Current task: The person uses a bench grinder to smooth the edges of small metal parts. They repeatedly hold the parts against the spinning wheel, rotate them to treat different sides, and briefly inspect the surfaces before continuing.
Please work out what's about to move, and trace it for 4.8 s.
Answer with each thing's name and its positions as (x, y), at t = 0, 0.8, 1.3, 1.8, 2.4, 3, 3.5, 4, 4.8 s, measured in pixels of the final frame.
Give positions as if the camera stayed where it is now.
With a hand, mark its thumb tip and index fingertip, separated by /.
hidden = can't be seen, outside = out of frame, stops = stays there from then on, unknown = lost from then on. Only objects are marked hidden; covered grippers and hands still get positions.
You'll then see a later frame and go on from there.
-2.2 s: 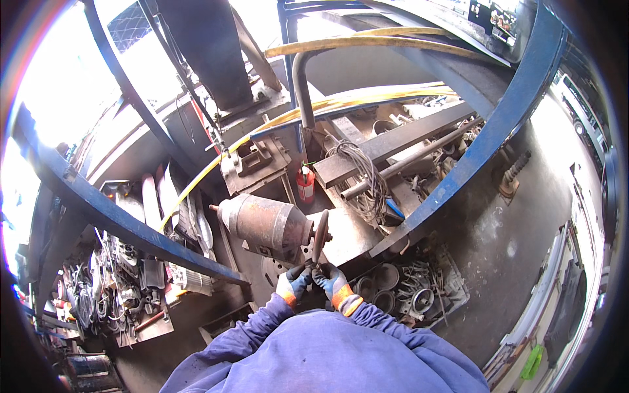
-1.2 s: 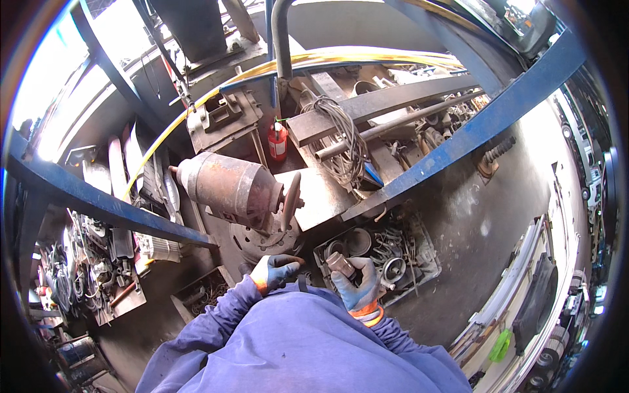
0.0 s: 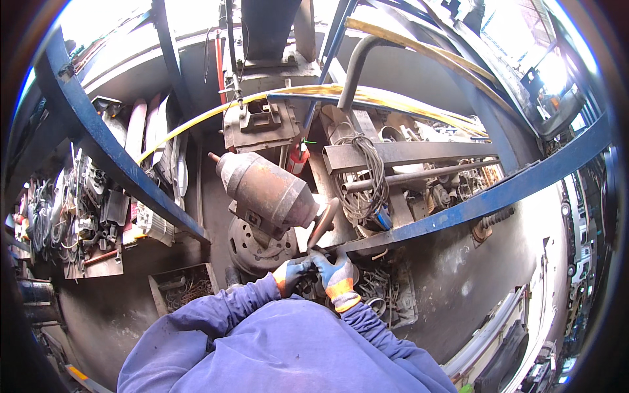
small cylindrical metal pin: (319, 253) (317, 254) (319, 259) (307, 255) (307, 254) (312, 255) (305, 253) stops
left hand: (315, 272)/(319, 264) (312, 263)/(316, 265) (310, 260)/(319, 262) (305, 258)/(310, 258) (306, 257)/(309, 259) (304, 257)/(310, 259) (305, 254)/(308, 253) stops
right hand: (314, 254)/(322, 250) (313, 254)/(320, 253) (314, 264)/(328, 259) (313, 256)/(313, 261) (313, 256)/(311, 259) (312, 263)/(317, 255) (314, 255)/(310, 258) stops

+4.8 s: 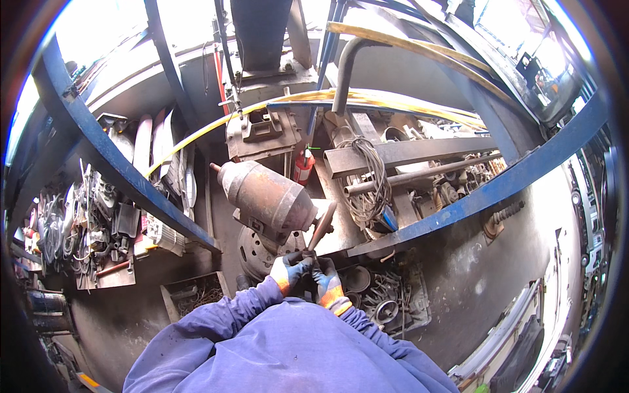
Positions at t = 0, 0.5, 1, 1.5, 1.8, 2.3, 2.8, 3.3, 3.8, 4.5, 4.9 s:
small cylindrical metal pin: (310, 257) (318, 262) (313, 257) (314, 267) (317, 270) (307, 258) (303, 256) (303, 256) (301, 262) (305, 255) (306, 257)
left hand: (310, 259)/(313, 257) (318, 267)/(320, 263) (313, 261)/(315, 260) (320, 275)/(315, 268) (320, 274)/(321, 275) (316, 259)/(311, 261) (316, 260)/(310, 260) (314, 261)/(307, 258) (303, 267)/(307, 266) (323, 256)/(315, 271) (316, 259)/(313, 267)
right hand: (312, 265)/(312, 261) (318, 269)/(318, 264) (311, 266)/(316, 262) (309, 284)/(311, 274) (331, 273)/(316, 286) (323, 260)/(305, 265) (320, 260)/(305, 265) (318, 261)/(304, 264) (312, 267)/(297, 270) (324, 257)/(318, 271) (320, 262)/(308, 271)

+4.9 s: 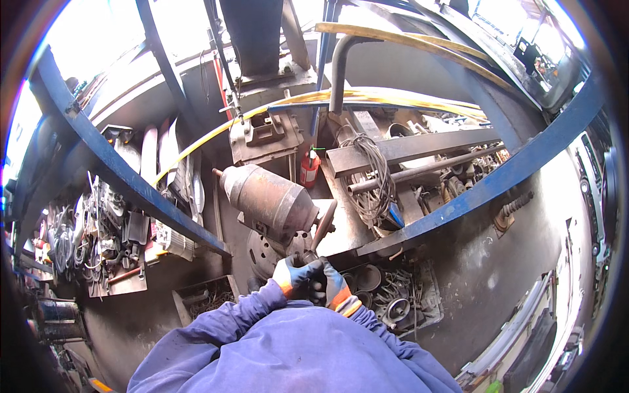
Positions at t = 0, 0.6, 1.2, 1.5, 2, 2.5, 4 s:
small cylindrical metal pin: (310, 257) (313, 272) (312, 259) (308, 260) (307, 255) (307, 258) (312, 255)
left hand: (319, 259)/(317, 267) (315, 282)/(318, 280) (315, 265)/(320, 265) (312, 266)/(314, 263) (310, 260)/(315, 256) (309, 261)/(314, 260) (315, 265)/(318, 258)
right hand: (324, 262)/(312, 271) (316, 277)/(326, 270) (320, 259)/(314, 265) (318, 261)/(310, 262) (315, 262)/(311, 259) (315, 258)/(308, 265) (315, 255)/(307, 261)

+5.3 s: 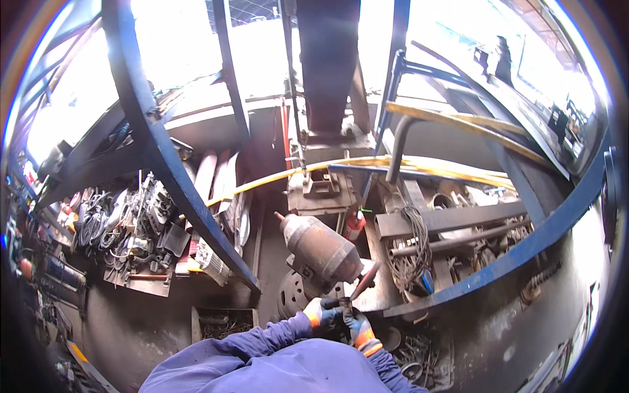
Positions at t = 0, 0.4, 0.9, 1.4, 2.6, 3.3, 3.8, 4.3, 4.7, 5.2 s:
right hand: (344, 310)/(339, 307) (350, 308)/(341, 312) (345, 308)/(338, 307) (353, 308)/(346, 314) (340, 309)/(343, 308) (334, 325)/(346, 316) (336, 320)/(344, 311) (347, 314)/(353, 310) (336, 317)/(345, 311) (335, 312)/(334, 313)

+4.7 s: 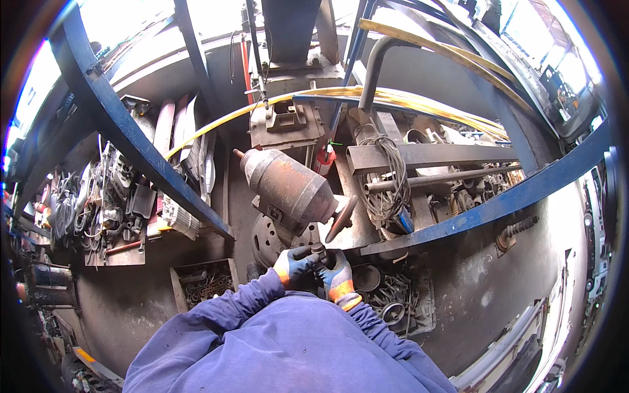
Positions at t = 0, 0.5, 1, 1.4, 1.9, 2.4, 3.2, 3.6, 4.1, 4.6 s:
right hand: (313, 262)/(322, 254) (312, 257)/(310, 258) (318, 252)/(310, 248) (320, 252)/(310, 250) (311, 263)/(322, 258) (316, 270)/(329, 261) (325, 260)/(327, 254) (326, 260)/(329, 255) (327, 268)/(337, 258) (325, 261)/(332, 253)

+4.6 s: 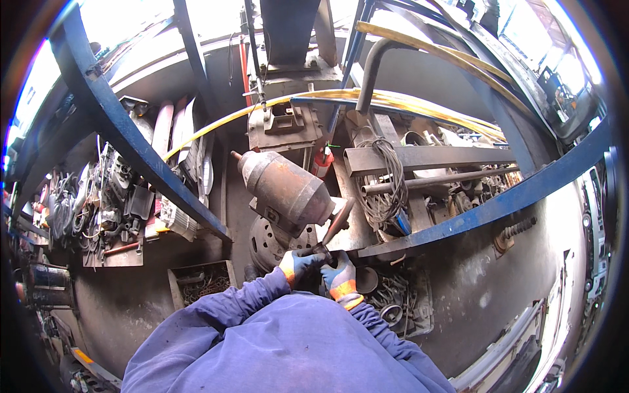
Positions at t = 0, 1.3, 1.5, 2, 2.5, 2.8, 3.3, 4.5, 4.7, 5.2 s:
small cylindrical metal pin: (323, 253) (319, 255) (317, 266) (316, 268) (317, 253) (315, 251) hidden hidden hidden hidden
left hand: (323, 255)/(326, 256) (320, 263)/(323, 257) (321, 273)/(327, 261) (317, 276)/(327, 264) (321, 260)/(323, 258) (320, 259)/(319, 258) (319, 259)/(321, 259) (201, 284)/(203, 281) (200, 283)/(202, 280) (249, 270)/(250, 264)
right hand: (322, 263)/(329, 255) (313, 267)/(328, 256) (315, 276)/(330, 264) (316, 279)/(330, 267) (315, 269)/(331, 261) (311, 265)/(328, 262) (314, 261)/(322, 254) (164, 361)/(162, 357) (162, 359)/(160, 355) (195, 302)/(192, 297)

